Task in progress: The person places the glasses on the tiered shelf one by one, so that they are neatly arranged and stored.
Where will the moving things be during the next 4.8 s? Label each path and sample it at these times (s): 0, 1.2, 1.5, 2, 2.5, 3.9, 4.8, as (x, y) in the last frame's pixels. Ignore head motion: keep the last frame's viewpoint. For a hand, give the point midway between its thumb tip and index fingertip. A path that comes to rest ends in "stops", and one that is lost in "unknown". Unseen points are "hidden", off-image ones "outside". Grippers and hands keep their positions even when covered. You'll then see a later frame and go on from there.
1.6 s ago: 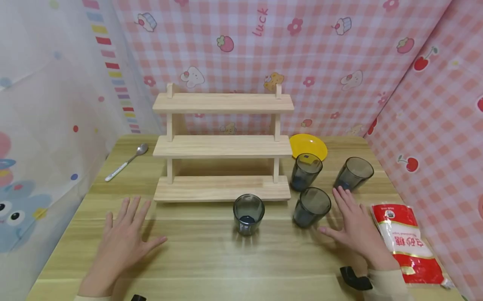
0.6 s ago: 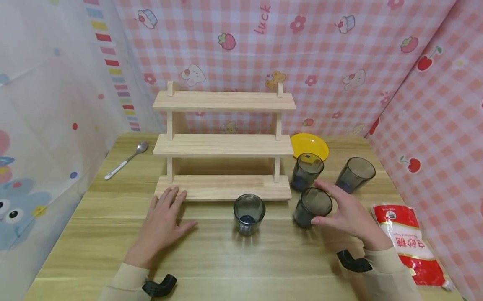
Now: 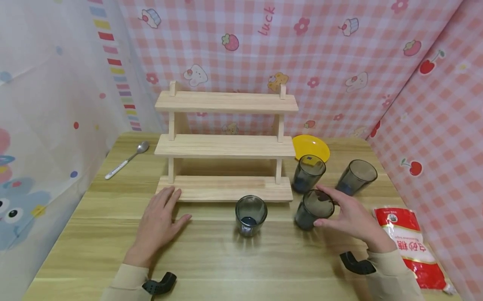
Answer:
smoky gray drinking glass: (313, 209) (311, 208) (312, 201) (305, 175) (269, 134) (234, 80) (231, 80)
left hand: (187, 201) (168, 193) (166, 194) stops
right hand: (311, 201) (308, 201) (308, 195) (303, 168) (268, 122) (233, 61) (229, 65)

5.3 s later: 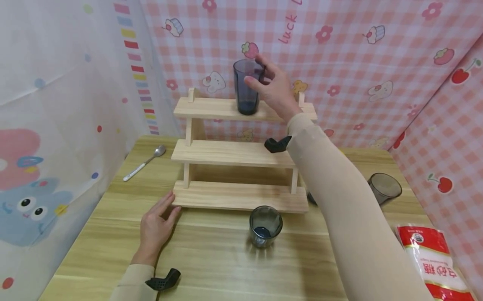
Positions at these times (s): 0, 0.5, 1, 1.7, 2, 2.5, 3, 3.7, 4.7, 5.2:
smoky gray drinking glass: (312, 198) (312, 198) (312, 198) (312, 198) (312, 198) (312, 198) (332, 197) (328, 199) (328, 196) (323, 205)
right hand: (249, 71) (266, 71) (325, 131) (338, 177) (334, 176) (330, 176) (329, 176) (324, 176) (328, 176) (325, 166)

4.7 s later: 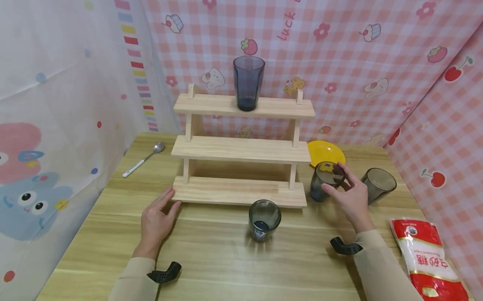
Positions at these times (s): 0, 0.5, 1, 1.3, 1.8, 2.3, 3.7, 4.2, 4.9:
smoky gray drinking glass: (326, 181) (322, 171) (284, 152) (264, 139) (247, 134) (243, 133) stops
right hand: (325, 172) (323, 161) (285, 140) (266, 127) (250, 121) (245, 121) (246, 120) (247, 120) (288, 135)

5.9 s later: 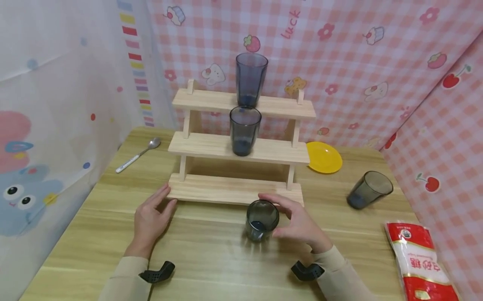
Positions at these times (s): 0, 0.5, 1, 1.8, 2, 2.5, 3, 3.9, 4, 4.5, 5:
smoky gray drinking glass: (261, 220) (261, 221) (261, 219) (259, 220) (259, 219) (249, 210) (226, 197) (202, 175) (201, 174) stops
right hand: (264, 211) (262, 212) (262, 212) (259, 212) (259, 211) (249, 201) (226, 186) (205, 165) (205, 164) stops

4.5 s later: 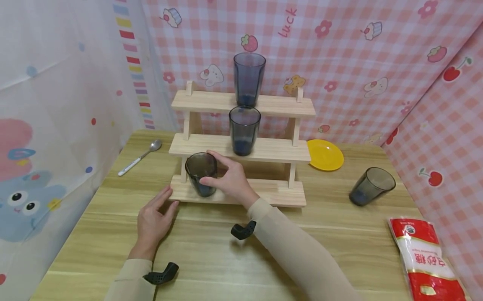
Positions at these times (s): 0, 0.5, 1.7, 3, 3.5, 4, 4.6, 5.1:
smoky gray drinking glass: (372, 186) (372, 186) (372, 186) (372, 186) (361, 187) (341, 186) (338, 186) (308, 185)
right hand: (204, 164) (203, 162) (315, 181) (374, 180) (362, 179) (340, 180) (338, 178) (309, 176)

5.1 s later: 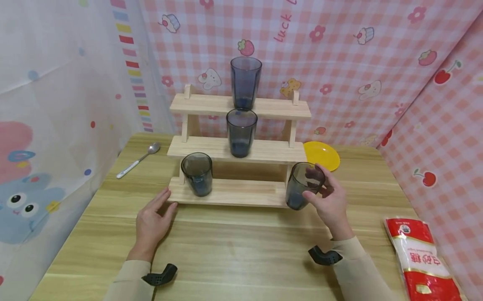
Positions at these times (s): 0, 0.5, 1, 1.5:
smoky gray drinking glass: (304, 185) (275, 180) stops
right hand: (305, 176) (277, 172) stops

